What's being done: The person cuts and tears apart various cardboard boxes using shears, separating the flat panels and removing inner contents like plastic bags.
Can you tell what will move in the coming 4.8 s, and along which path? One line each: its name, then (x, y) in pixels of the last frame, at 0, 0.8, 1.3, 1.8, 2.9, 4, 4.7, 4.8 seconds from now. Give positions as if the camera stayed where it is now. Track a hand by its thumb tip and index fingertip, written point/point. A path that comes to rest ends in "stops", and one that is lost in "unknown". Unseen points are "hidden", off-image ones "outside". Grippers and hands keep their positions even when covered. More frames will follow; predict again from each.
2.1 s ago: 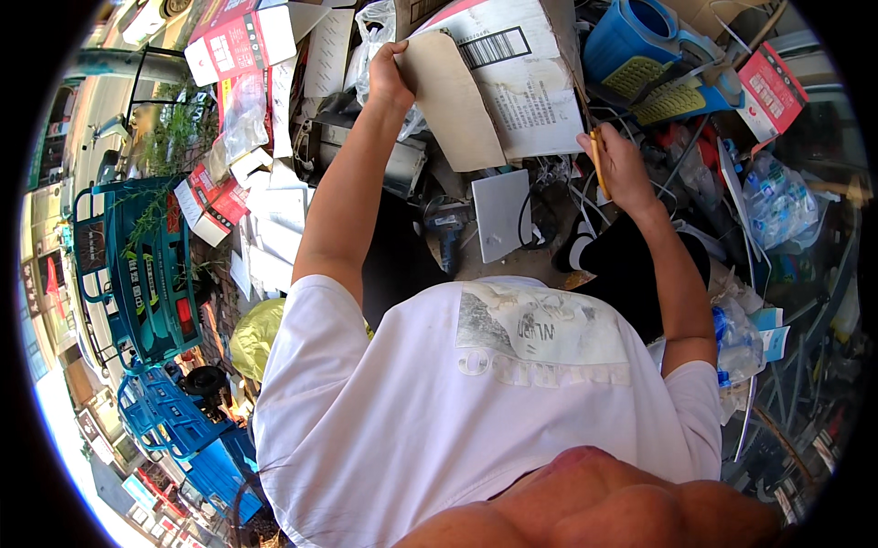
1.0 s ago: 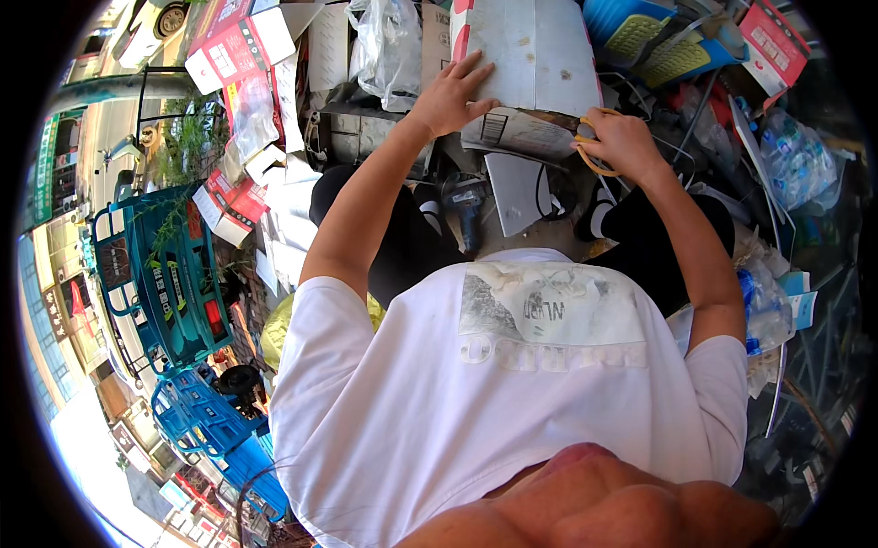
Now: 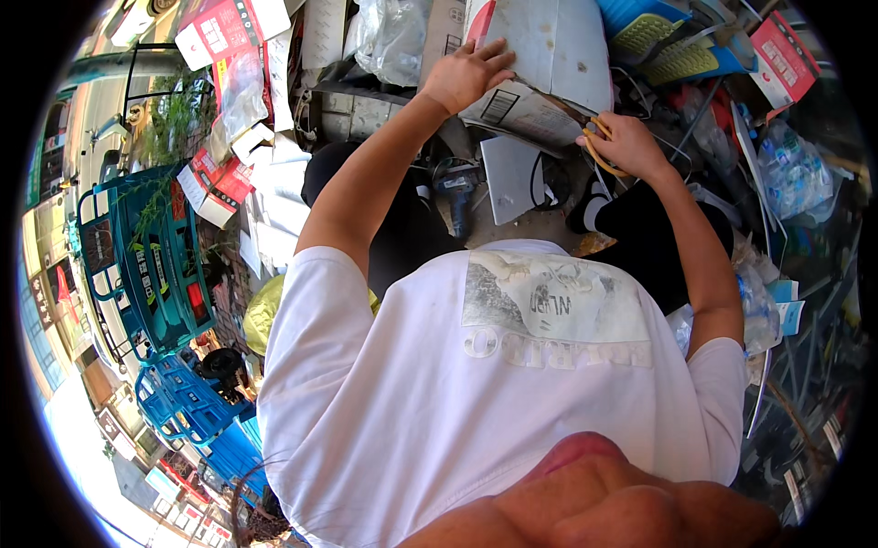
yellow-handled shears: (593, 137) (602, 128) (587, 134) (581, 126) (575, 114) (587, 43) (578, 19) (577, 22)
left hand: (507, 74)/(511, 55) (506, 62)/(507, 46) (520, 75)/(516, 60) (530, 82)/(544, 65) (529, 107)/(529, 103) (540, 119)/(541, 111) (532, 106)/(535, 99) (528, 106)/(532, 99)
right hand: (583, 140)/(605, 134) (601, 125)/(601, 155) (590, 120)/(577, 153) (581, 113)/(566, 145) (577, 87)/(567, 127) (582, 22)/(576, 55) outside/(564, 28) (572, 2)/(567, 34)

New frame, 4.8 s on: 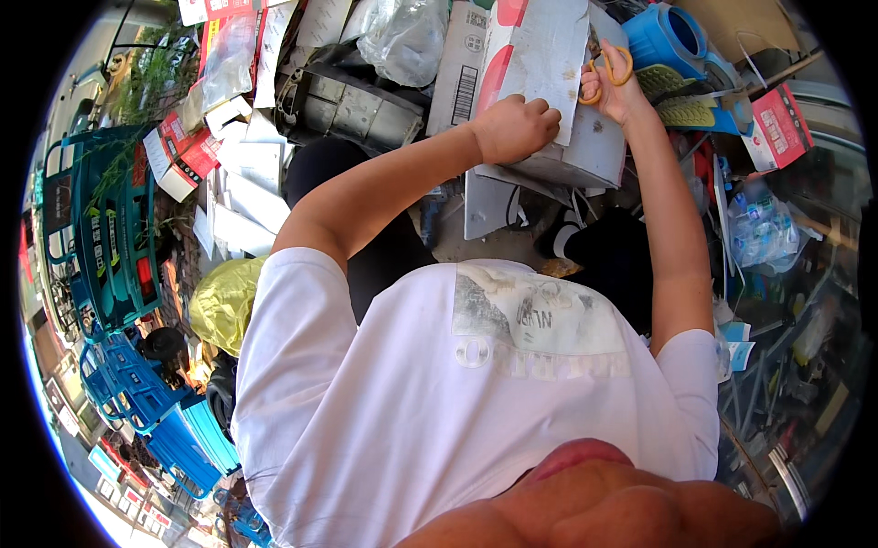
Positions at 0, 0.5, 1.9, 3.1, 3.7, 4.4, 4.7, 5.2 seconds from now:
white and red cardboard box: (542, 82) (543, 94) (549, 137) (506, 72) (536, 67) (562, 67) (562, 67) (576, 97)
yellow-handled shears: (599, 62) (611, 72) (657, 41) (668, 42) (640, 84) (651, 88) (632, 96) (583, 177)
left hand: (533, 134)/(539, 128) (538, 132)/(546, 125) (537, 129)/(553, 119) outside (450, 35)/outside (510, 66)/(506, 53) (500, 97)/(503, 89) (507, 176)/(518, 154)
right hand: (601, 41)/(585, 70) (616, 48)/(597, 79) (635, 36)/(640, 50) (657, 41)/(660, 54) (619, 78)/(639, 77) (618, 73)/(653, 81) (626, 91)/(628, 95) (604, 155)/(575, 160)

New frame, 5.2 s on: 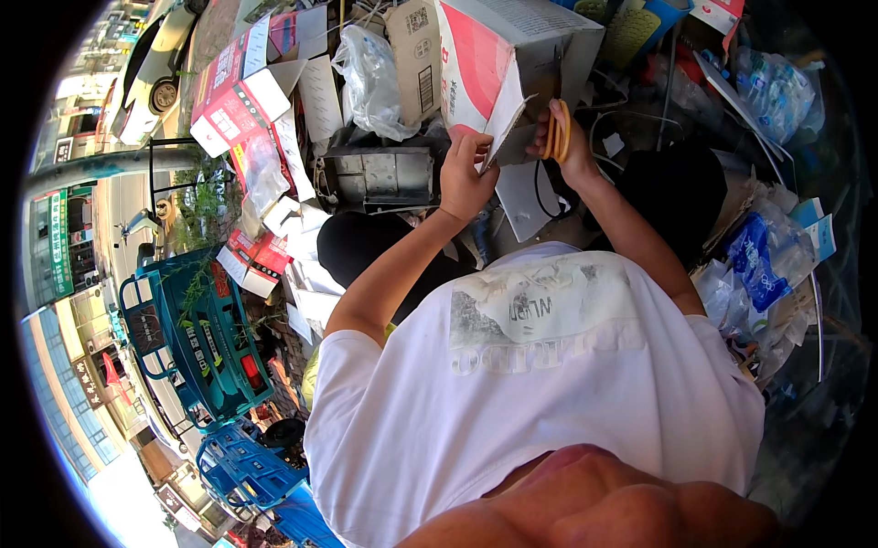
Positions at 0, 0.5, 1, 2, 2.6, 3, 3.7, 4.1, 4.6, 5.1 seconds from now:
white and red cardboard box: (505, 71) (520, 89) (532, 94) (531, 100) (496, 85) (515, 77) (503, 81) (496, 88) (501, 97) (516, 79)
yellow-handled shears: (556, 130) (572, 155) (573, 164) (603, 149) (584, 73) (649, 65) (619, 73) (610, 80) (618, 74) (618, 64)
left hand: (494, 162)/(489, 140) (508, 200)/(510, 172) (518, 213)/(526, 181) (518, 214)/(527, 177) (502, 198)/(507, 162) (430, 142)/(409, 119) (463, 87)/(479, 49) (467, 71)/(480, 33) (444, 8)/outside (552, 47)/(544, 41)
right hand: (557, 101)/(543, 121) (580, 122)/(559, 139) (575, 140)/(556, 148) (613, 120)/(602, 138) (572, 79)/(598, 77) (629, 65)/(635, 68) (594, 69)/(595, 69) (595, 69)/(602, 68) (614, 54)/(622, 52) (600, 47)/(608, 46)

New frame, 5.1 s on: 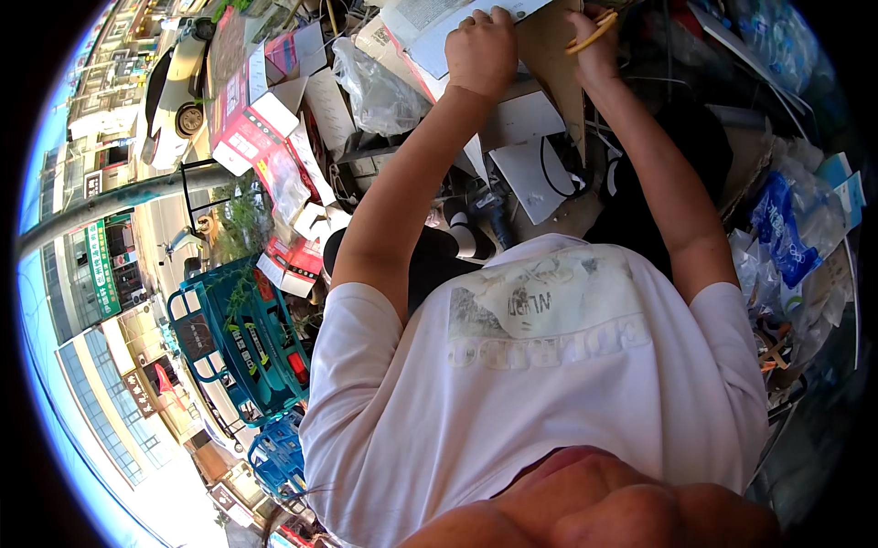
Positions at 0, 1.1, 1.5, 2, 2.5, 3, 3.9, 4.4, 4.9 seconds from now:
white and red cardboard box: (487, 62) (481, 83) (502, 78) (495, 69) (493, 70) (482, 62) (529, 50) (548, 40) (481, 38)
yellow-handled shears: (597, 27) (635, 28) (632, 31) (625, 35) (604, 28) (590, 16) (625, 45) (629, 58) (593, 48)
left hand: (507, 23)/(498, 19) (470, 157)/(470, 154) (479, 150)/(462, 123) (423, 49)/(427, 11) (419, 54)/(411, 20) (362, 5)/outside (524, 47)/(496, 25) (593, 118)/(549, 65) (446, 61)/(441, 50)
right hand: (572, 12)/(582, 10) (605, 9)/(612, 11) (608, 11)/(617, 16) (593, 15)/(600, 19) (570, 16)/(577, 20) (566, 5)/(569, 10) (615, 23)/(615, 32) (620, 33)/(616, 43) (585, 20)/(573, 19)

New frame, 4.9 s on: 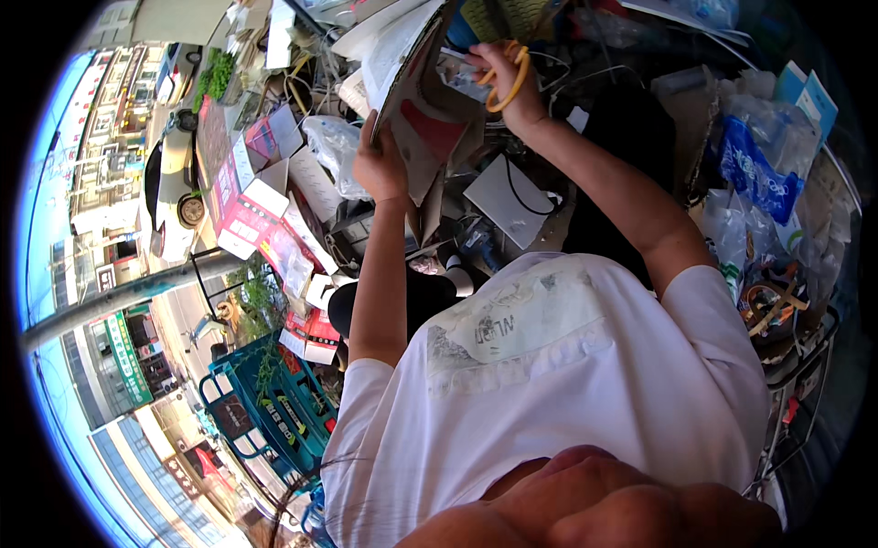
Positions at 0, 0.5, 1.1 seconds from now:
white and red cardboard box: (412, 96) (261, 196) (179, 258)
yellow-handled shears: (505, 71) (526, 65) (504, 78)
left hand: (387, 126)/(381, 116) (185, 219)/(194, 219) (220, 191)/(186, 198)
right hand: (487, 49)/(479, 51) (519, 33)/(510, 40) (493, 48)/(492, 60)

